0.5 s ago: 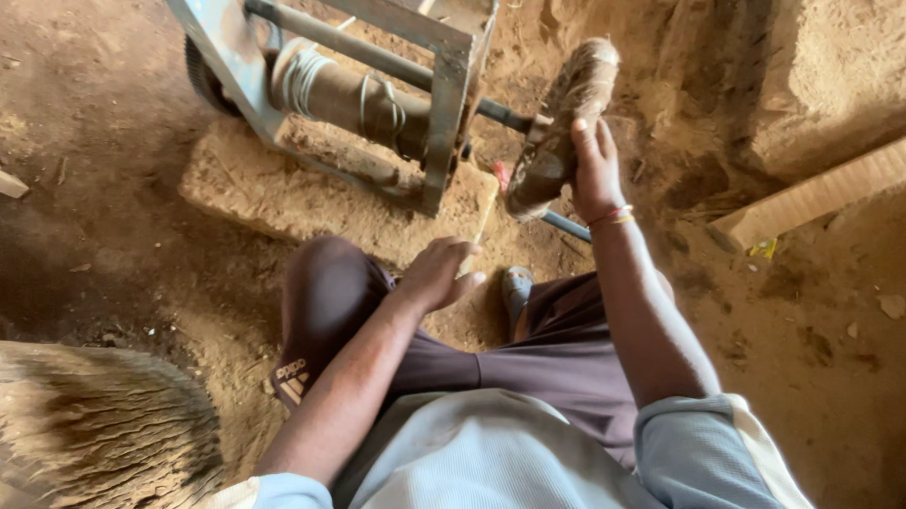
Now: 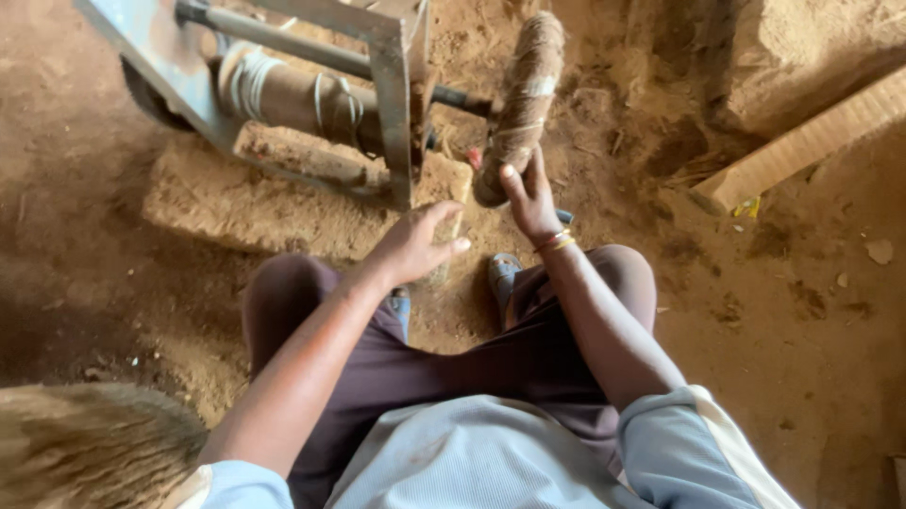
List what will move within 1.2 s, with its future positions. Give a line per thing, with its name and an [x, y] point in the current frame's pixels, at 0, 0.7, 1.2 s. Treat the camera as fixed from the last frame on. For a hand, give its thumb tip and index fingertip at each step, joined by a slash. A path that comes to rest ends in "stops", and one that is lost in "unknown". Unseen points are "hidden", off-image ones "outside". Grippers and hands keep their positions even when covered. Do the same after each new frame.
rope-wrapped winch handwheel: [520, 110] [533, 130] [524, 130]
left hand: [466, 245]/[457, 207] [493, 238]/[493, 175] [483, 235]/[484, 183]
right hand: [504, 168]/[515, 133] [520, 225]/[528, 205] [509, 233]/[522, 203]

